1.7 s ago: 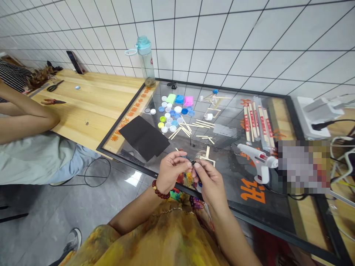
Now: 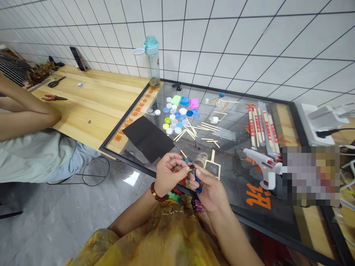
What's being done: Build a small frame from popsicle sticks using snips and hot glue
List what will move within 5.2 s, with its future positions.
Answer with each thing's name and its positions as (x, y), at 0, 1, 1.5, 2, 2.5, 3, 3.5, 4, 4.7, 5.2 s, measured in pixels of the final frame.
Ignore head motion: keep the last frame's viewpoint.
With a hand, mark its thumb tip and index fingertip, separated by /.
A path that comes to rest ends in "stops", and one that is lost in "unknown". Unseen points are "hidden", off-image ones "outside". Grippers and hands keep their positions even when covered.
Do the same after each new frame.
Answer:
blue-handled scissors: (196, 178) (196, 182) (198, 184) (194, 174) (183, 162) (195, 166) stops
small black paper piece: (191, 167) (190, 168) (190, 168) (179, 164) (178, 148) (199, 146) (215, 163) (211, 151) stops
left hand: (190, 168)/(180, 159) (189, 169)/(178, 157) (185, 168)/(174, 158) (176, 165)/(171, 152) (178, 150)/(171, 139) (199, 147)/(197, 144) (216, 164)/(208, 159) (207, 147)/(204, 147) (217, 149)/(211, 150) (217, 148)/(213, 151)
right hand: (196, 170)/(189, 164) (196, 173)/(190, 164) (204, 172)/(196, 164) (196, 175)/(189, 168) (181, 172)/(178, 163) (219, 176)/(217, 173) (218, 169)/(216, 164) (217, 149)/(213, 149) (215, 152)/(213, 148) (217, 152)/(213, 149)

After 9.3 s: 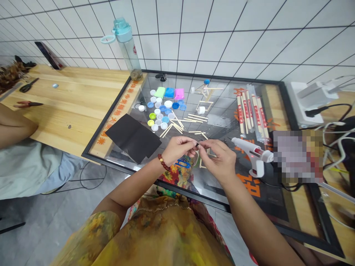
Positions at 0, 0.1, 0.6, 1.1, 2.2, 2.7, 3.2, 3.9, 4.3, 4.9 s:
left hand: (201, 142)/(199, 146) (201, 142)/(199, 146) (201, 143)/(198, 147) (202, 143)/(199, 145) (201, 144)/(200, 142) (201, 143)/(199, 143) (204, 147)/(201, 144) (204, 148)/(203, 145) (199, 142)/(199, 141) (203, 148)/(203, 144)

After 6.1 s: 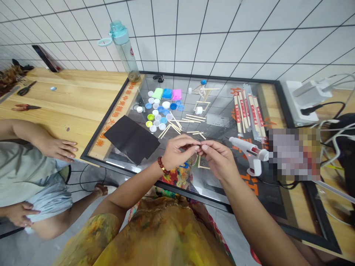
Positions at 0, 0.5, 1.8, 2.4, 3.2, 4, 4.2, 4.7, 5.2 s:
left hand: (200, 148)/(202, 145) (201, 149)/(201, 143) (199, 147)/(199, 145) (197, 144)/(197, 144) (199, 146)/(197, 145) (196, 144)/(194, 142) stops

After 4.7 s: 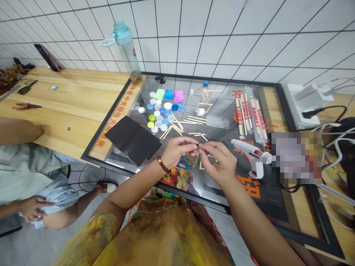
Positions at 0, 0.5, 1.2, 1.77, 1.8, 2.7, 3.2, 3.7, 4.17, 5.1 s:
left hand: (198, 145)/(197, 144) (198, 146)/(196, 144) (198, 146)/(198, 144) (200, 146)/(198, 145) (200, 145)/(198, 145) (198, 146)/(196, 146) (201, 146)/(198, 145) (204, 151)/(202, 146) (201, 146)/(199, 145) (203, 149)/(199, 145)

